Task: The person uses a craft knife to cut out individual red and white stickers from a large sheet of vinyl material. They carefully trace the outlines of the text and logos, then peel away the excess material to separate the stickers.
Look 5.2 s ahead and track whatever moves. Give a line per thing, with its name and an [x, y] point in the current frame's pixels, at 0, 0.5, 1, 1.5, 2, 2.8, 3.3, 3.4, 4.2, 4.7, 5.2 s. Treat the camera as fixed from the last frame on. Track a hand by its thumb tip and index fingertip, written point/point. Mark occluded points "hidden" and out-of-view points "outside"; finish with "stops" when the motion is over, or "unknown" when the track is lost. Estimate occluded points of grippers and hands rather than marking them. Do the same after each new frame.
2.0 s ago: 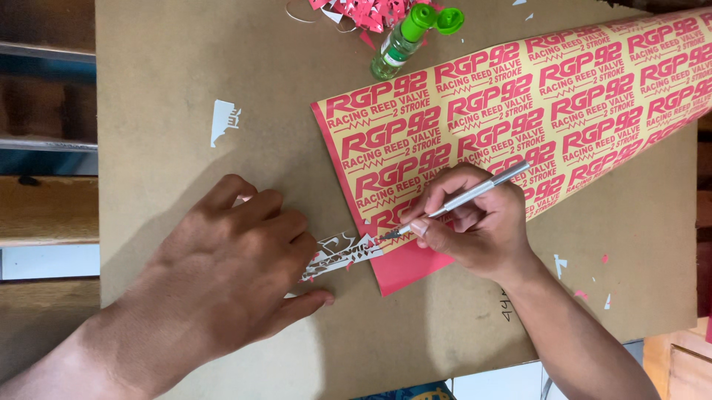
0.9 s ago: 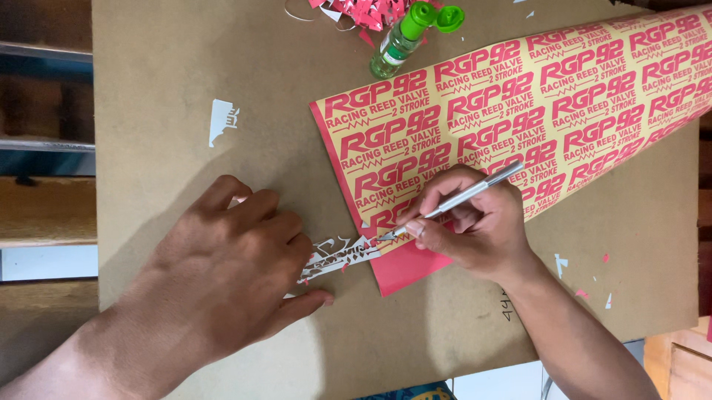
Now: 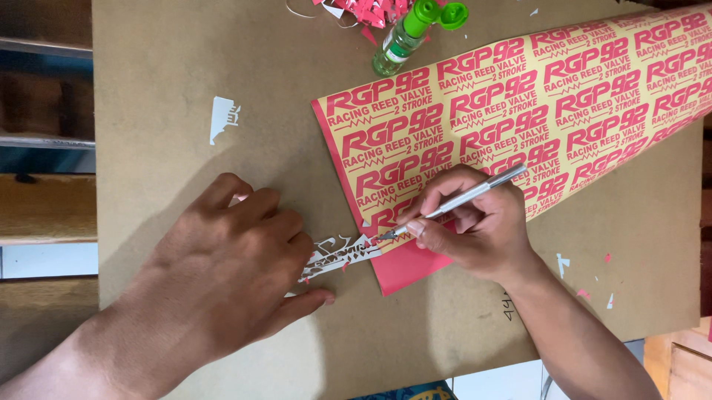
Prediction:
silver craft knife: [455, 201] [455, 203] [455, 204] [455, 203] [454, 205] [452, 205] [458, 193] [458, 193] [476, 174] [489, 157] [467, 165]
strip of excess vinyl: [337, 254] [337, 254] [337, 255] [337, 254] [337, 254] [336, 255] [335, 257] [333, 258] [291, 196] outside outside
left hand: [328, 302]/[278, 265] [327, 301]/[276, 264] [327, 301]/[277, 265] [327, 301]/[276, 264] [326, 302]/[275, 265] [328, 301]/[276, 264] [327, 300]/[274, 266] [323, 300]/[272, 267] [312, 251]/[248, 235] outside outside
right hand: [414, 227]/[427, 213] [411, 227]/[426, 213] [410, 226]/[426, 215] [412, 225]/[427, 214] [412, 226]/[427, 216] [411, 229]/[424, 216] [417, 216]/[433, 203] [416, 215]/[432, 202] [439, 187]/[458, 179] [444, 169]/[465, 165] [426, 180]/[440, 179]

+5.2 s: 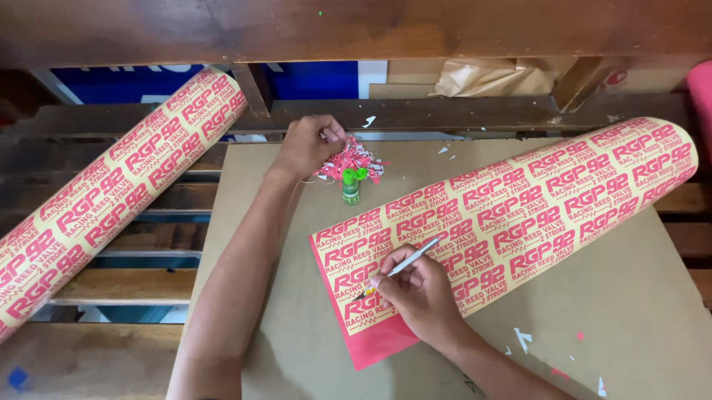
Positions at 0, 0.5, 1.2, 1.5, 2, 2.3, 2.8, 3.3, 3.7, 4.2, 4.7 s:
clump of pink and white vinyl scraps: [352, 161] [352, 161] [345, 157] [356, 163] [359, 158] [359, 160] [360, 158] [359, 155] [347, 149] [337, 152] [333, 165]
left hand: [340, 143]/[343, 142] [332, 126]/[320, 142] [333, 115]/[346, 119] [355, 132]/[356, 122] [379, 157]/[368, 156] [375, 172]/[364, 153] [373, 168]/[365, 152] [374, 170]/[364, 154] [357, 161]/[355, 150] [344, 149]/[347, 147] [333, 168]/[343, 145]

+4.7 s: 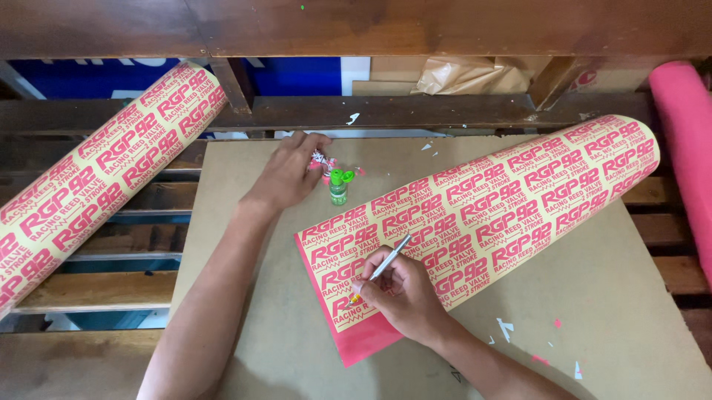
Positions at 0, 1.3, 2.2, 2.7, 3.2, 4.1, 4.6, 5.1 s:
silver craft knife: [380, 268] [388, 263] [406, 269] [337, 316] stops
clump of pink and white vinyl scraps: [319, 163] [299, 166] [299, 166] [299, 166] [299, 166] [299, 166] [297, 168] [276, 176]
left hand: [319, 167]/[329, 143] [160, 77]/[138, 110] outside/[202, 222] outside/[241, 267] outside/[239, 256] [222, 190]/[255, 176] [180, 202]/[265, 170] [151, 212]/[267, 168]
right hand: [355, 284]/[364, 283] [364, 276]/[372, 274] [409, 280]/[403, 265] [328, 332]/[325, 314] [313, 317]/[313, 314] [311, 161]/[312, 155] [322, 168]/[327, 157] [338, 152]/[332, 151]

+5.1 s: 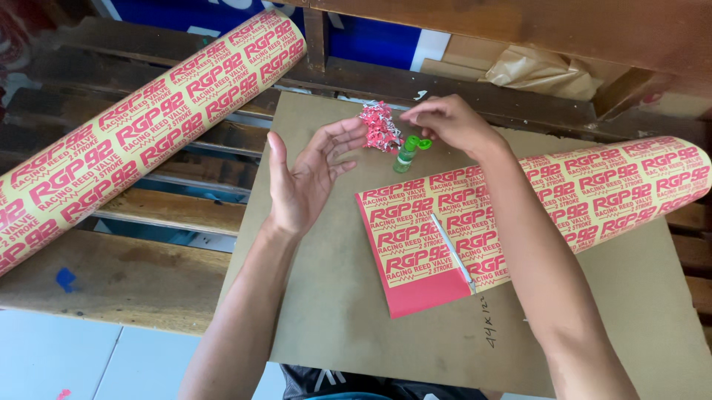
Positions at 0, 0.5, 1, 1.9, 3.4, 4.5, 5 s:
silver craft knife: [453, 253] [453, 253] [453, 253] [453, 253] [453, 253] [512, 224] [514, 225]
red and yellow RGP92 sticker sheet: [534, 214] [534, 214] [534, 214] [534, 214] [534, 214] [532, 226] [524, 226]
left hand: [264, 137]/[360, 119] [269, 140]/[370, 126] [290, 156]/[392, 142] [299, 157]/[408, 169] [273, 146]/[351, 138] [380, 272]/[383, 199] [437, 279]/[435, 229]
right hand: [412, 120]/[404, 119] [450, 104]/[456, 112] [403, 179]/[400, 175] [349, 211]/[345, 212] [433, 122]/[438, 114] [498, 234]/[500, 242] [495, 230]/[491, 239]

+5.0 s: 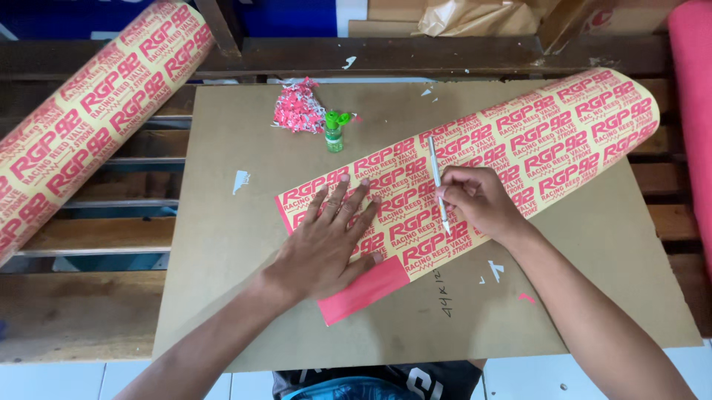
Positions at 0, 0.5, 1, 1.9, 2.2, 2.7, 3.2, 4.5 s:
silver craft knife: [439, 189] [440, 191] [441, 189] [526, 138] [557, 137] [547, 142] [647, 116] [623, 111]
red and yellow RGP92 sticker sheet: [467, 184] [460, 190] [453, 192] [416, 238] [369, 243] [356, 236] [373, 231] [418, 210]
left hand: [381, 257]/[377, 204] [406, 235]/[387, 186] [414, 257]/[395, 195] [334, 271]/[320, 199] [287, 287]/[281, 208] [446, 312]/[454, 244] [453, 316]/[457, 247] [481, 266]/[486, 212]
right hand: [440, 194]/[439, 204] [440, 196]/[438, 207] [439, 198]/[438, 208] [518, 150]/[515, 161] [551, 145]/[547, 157] [539, 146]/[536, 155] [636, 122]/[623, 125] [606, 128]/[609, 136]

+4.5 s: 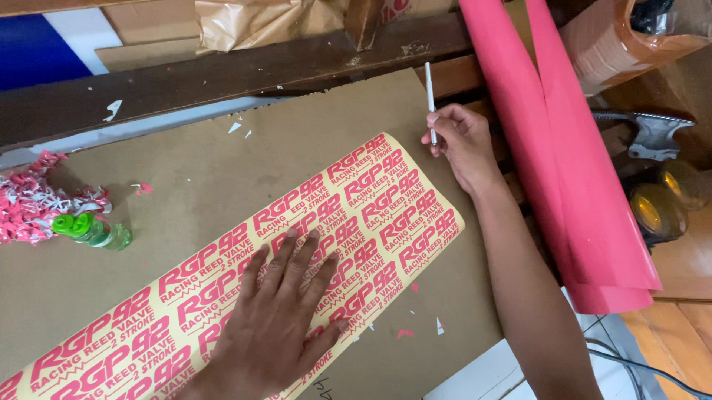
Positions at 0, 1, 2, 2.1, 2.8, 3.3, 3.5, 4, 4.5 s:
silver craft knife: [431, 106] [421, 123] [435, 132] [434, 140] [445, 146] [443, 151] [433, 167] [374, 192] [351, 197]
red and yellow RGP92 sticker sheet: [256, 283] [255, 286] [259, 284] [260, 284] [258, 284] [257, 285] [255, 293] [231, 322] [207, 345]
left hand: [346, 320]/[334, 256] [346, 320]/[334, 255] [346, 321]/[334, 256] [345, 321]/[335, 256] [345, 321]/[333, 257] [344, 321]/[334, 255] [344, 315]/[335, 258] [325, 319]/[324, 254] [316, 325]/[319, 240]
right hand: [427, 119]/[431, 126] [418, 126]/[422, 118] [423, 151]/[420, 144] [426, 160]/[423, 138] [442, 124]/[437, 149] [448, 131]/[433, 150] [437, 153]/[431, 169] [375, 180]/[377, 169] [353, 187]/[355, 170]

